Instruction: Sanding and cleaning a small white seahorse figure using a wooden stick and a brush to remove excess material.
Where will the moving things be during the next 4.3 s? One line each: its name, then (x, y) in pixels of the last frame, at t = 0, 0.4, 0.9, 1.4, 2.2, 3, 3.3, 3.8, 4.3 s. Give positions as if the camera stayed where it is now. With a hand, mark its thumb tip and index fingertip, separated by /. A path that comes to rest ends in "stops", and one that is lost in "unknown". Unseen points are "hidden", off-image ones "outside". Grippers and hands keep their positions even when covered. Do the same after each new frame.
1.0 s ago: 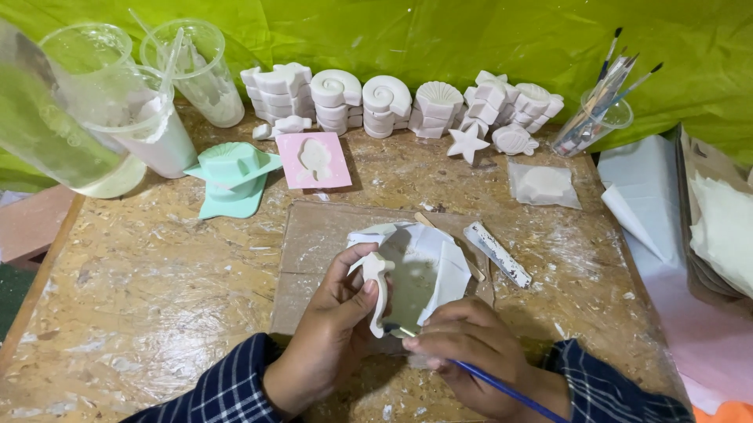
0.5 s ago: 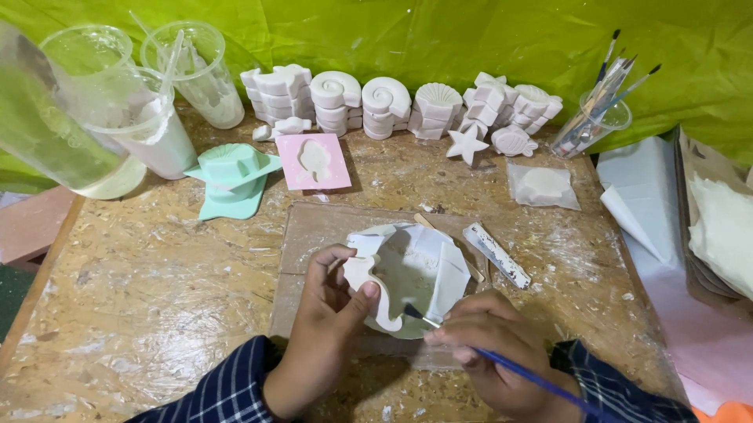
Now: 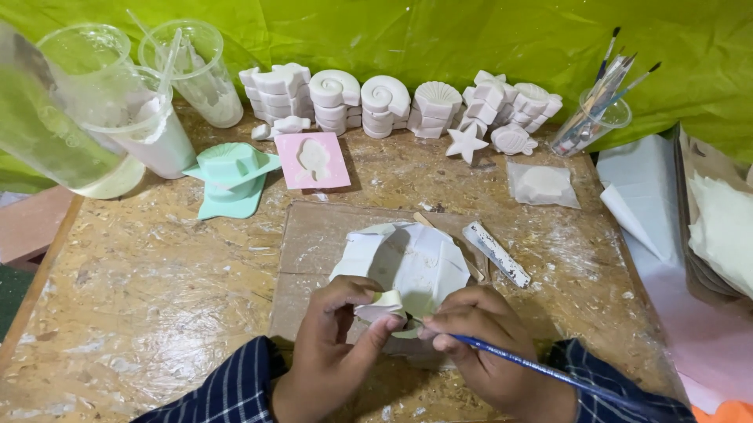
white plaster seahorse figure: (381, 308) (378, 292) (394, 306) (391, 297) (403, 287) (405, 290) (402, 280) (408, 276) (404, 281)
blue-handled paintbrush: (518, 362) (496, 369) (468, 365) (444, 378) hidden (682, 97) stops
left hand: (391, 323)/(369, 297) (378, 292)/(359, 253) (387, 290)/(368, 306) (382, 282)/(358, 303) (399, 300)/(401, 270) (413, 310)/(418, 270) (384, 271)/(428, 285) (385, 269)/(424, 260) (387, 271)/(436, 263)
right hand: (441, 340)/(428, 317) (444, 354)/(435, 333) (437, 348)/(427, 336) (410, 369)/(400, 362) unknown

